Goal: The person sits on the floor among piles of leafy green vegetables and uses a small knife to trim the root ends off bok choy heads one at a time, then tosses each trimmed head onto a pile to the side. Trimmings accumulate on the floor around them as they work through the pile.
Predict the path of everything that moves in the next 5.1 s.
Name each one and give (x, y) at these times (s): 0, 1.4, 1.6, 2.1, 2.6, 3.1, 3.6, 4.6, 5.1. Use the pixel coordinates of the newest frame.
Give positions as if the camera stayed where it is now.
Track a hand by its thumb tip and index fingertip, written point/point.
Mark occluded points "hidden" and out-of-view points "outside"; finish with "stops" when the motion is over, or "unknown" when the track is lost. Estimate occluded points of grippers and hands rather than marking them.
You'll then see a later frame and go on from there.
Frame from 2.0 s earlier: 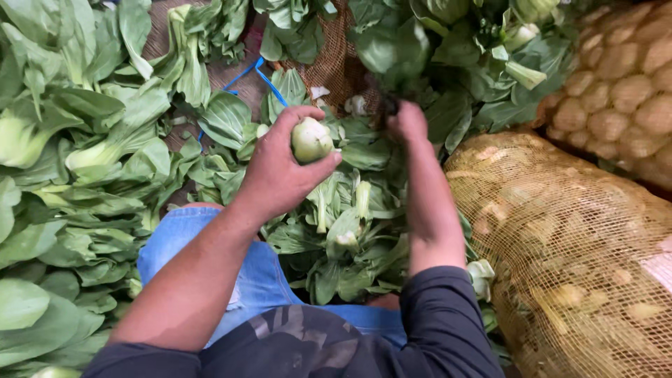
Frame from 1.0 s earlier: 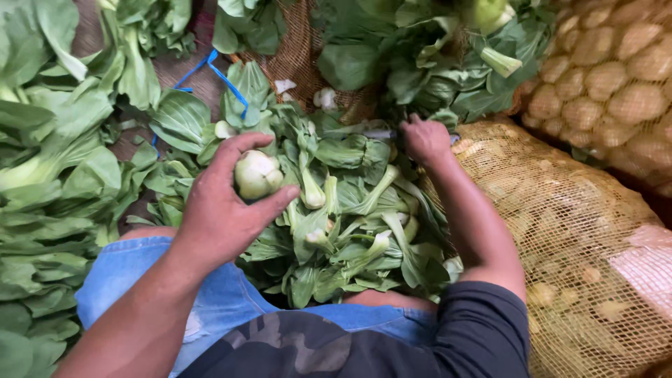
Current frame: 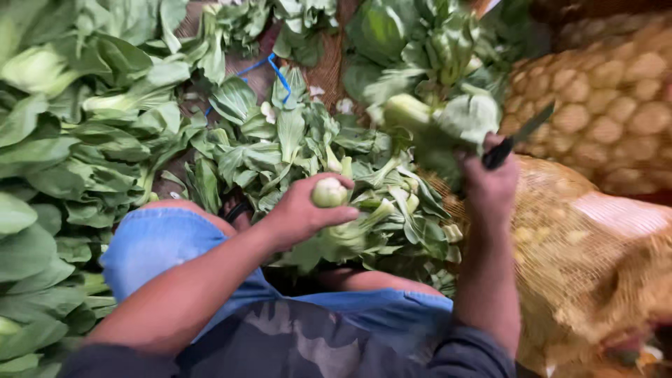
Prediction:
small black-handled knife: (518, 136) (354, 298) (373, 270) (404, 281) (400, 272) (513, 316) (388, 212) (426, 154) (423, 89)
small bok choy head: (330, 195) (317, 285) (319, 280) (324, 240) (341, 240) (352, 235) (339, 211) hidden hidden
bok choy head: (436, 121) (351, 291) (350, 288) (350, 247) (371, 250) (440, 308) (364, 224) hidden hidden
left hand: (357, 215)/(354, 189) (322, 309)/(345, 282) (324, 302)/(347, 274) (336, 266)/(344, 233) (354, 268)/(358, 234) (355, 253)/(364, 218) (352, 202)/(367, 209) unknown
right hand: (461, 156)/(465, 144) (362, 301)/(364, 283) (370, 275)/(371, 260) (384, 274)/(395, 259) (377, 268)/(385, 251) (478, 309)/(465, 265) (378, 207)/(393, 191) (408, 155)/(412, 149) (409, 100)/(442, 81)

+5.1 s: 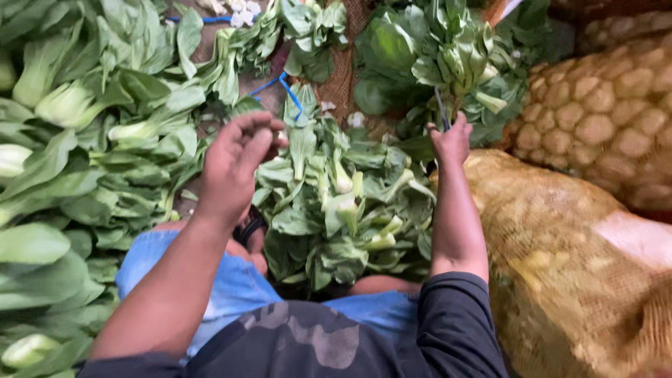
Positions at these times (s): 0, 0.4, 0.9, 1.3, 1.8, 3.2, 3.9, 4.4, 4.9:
small black-handled knife: (442, 110) (394, 36) (403, 34) hidden hidden (415, 289) (388, 279) (402, 343) (388, 344)
bunch of leafy bok choy: (446, 42) (446, 42) (429, 21) (453, 68) (381, 172) hidden hidden hidden hidden
large bok choy head: hidden hidden hidden hidden hidden (389, 258) (383, 298) (380, 312) (371, 334)
left hand: (264, 137)/(269, 121) (317, 148)/(317, 125) (328, 130)/(327, 110) (277, 148)/(273, 122) (257, 172)/(249, 154) (333, 305)/(349, 256) (377, 320)/(386, 275) (365, 341)/(385, 291) (355, 364)/(383, 315)
right hand: (427, 121)/(462, 101) (409, 56)/outside (421, 39)/(423, 36) (482, 45)/(481, 36) (409, 183)/(391, 174) (394, 290)/(406, 269) (372, 283)/(356, 287) (415, 341)/(417, 322) (408, 348)/(406, 327)

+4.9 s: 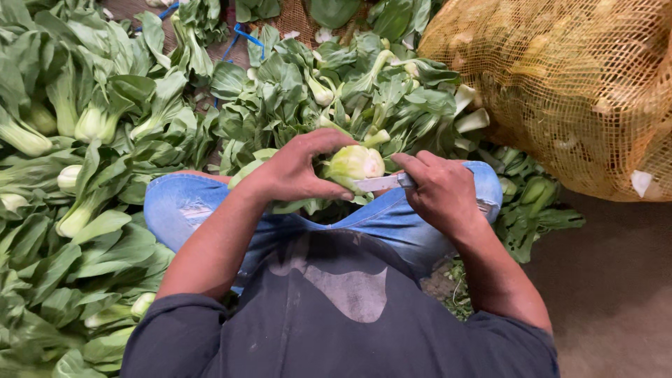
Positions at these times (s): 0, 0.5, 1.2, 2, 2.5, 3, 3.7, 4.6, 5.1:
small black-handled knife: (385, 183) (392, 180) (424, 184) (493, 195) (448, 183) (413, 181) (422, 179) (524, 156) (502, 104)
large bok choy head: (352, 168) (350, 177) (393, 164) (449, 171) (423, 139) (409, 162) (409, 172) (366, 94) hidden
loose bok choy leaf: hidden hidden hidden (480, 94) (446, 82) stops
left hand: (347, 199)/(358, 147) (345, 208)/(357, 157) (386, 178)/(391, 140) (485, 143)/(508, 80) (420, 171)/(427, 110) (408, 197)/(415, 136) (405, 202)/(414, 144) (376, 109)/(350, 70) unknown
right hand: (409, 181)/(396, 158) (405, 170)/(395, 158) (379, 195)/(397, 149) (439, 189)/(465, 163) (455, 179)/(467, 151) (436, 185)/(433, 169) (437, 185)/(434, 166) (506, 145)/(510, 135) unknown

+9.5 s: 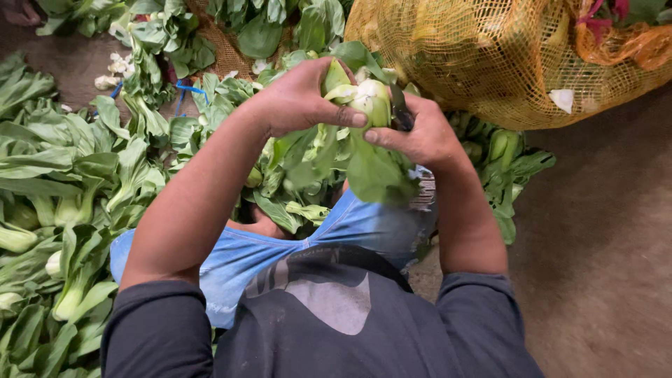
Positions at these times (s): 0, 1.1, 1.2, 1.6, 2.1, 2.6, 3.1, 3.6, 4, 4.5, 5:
small black-handled knife: (398, 103) (319, 50) (311, 55) (361, 57) (305, 139) (349, 108) (321, 77) (331, 25) (317, 67) (334, 47) (313, 97)
long-leaved bok choy head: (370, 126) (309, 129) (301, 133) (263, 162) (265, 160) (272, 154) (148, 159) hidden hidden hidden hidden
bok choy head: hidden hidden hidden hidden hidden hidden hidden hidden hidden (220, 131) (242, 99)
torn bok choy stalk: hidden hidden hidden (367, 53) (398, 72) stops
left hand: (362, 125)/(355, 89) (294, 97)/(315, 90) (287, 105)/(310, 96) (266, 146)/(289, 129) (263, 166)/(286, 139) (267, 161)/(282, 137) (109, 174)/(123, 157) unknown
right hand: (367, 136)/(364, 103) (300, 82)/(317, 66) (299, 89)/(314, 76) (352, 70)/(342, 52) (318, 141)/(301, 120) (342, 112)/(340, 102) (300, 83)/(303, 73) (339, 56)/(345, 61) (328, 91)/(333, 86) (333, 70)/(339, 64) (318, 104)/(313, 85)

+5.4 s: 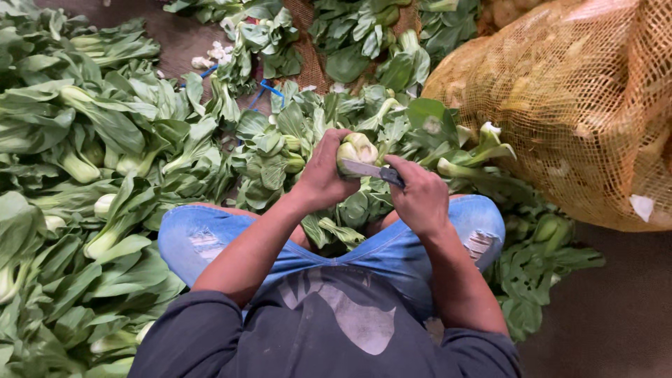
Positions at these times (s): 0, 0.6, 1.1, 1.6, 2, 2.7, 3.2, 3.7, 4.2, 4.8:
small black-handled knife: (374, 171) (392, 160) (408, 164) (441, 165) (463, 147) (466, 122) (460, 126) (453, 130) (427, 146) (423, 148)
bok choy head: (356, 154) (358, 172) (362, 165) (353, 166) (344, 157) (323, 151) (24, 103) hidden hidden hidden
bok choy head: hidden hidden hidden hidden hidden hidden hidden (250, 163) (290, 142) (324, 138)
left hand: (356, 177)/(349, 134) (354, 193)/(353, 150) (351, 184)/(367, 133) (339, 167)/(374, 132) (329, 140)/(356, 115) (290, 118)/(305, 116) outside (238, 120)/(231, 92) (306, 156)/(309, 140) (322, 158)/(316, 126)
right hand: (392, 180)/(387, 157) (405, 175)/(400, 165) (379, 184)/(387, 149) (417, 162)/(431, 132) (426, 155)/(435, 130) (442, 121)/(456, 107) (393, 91)/(404, 79) (435, 133)/(442, 120) (418, 149)/(422, 135) (414, 150)/(417, 140)

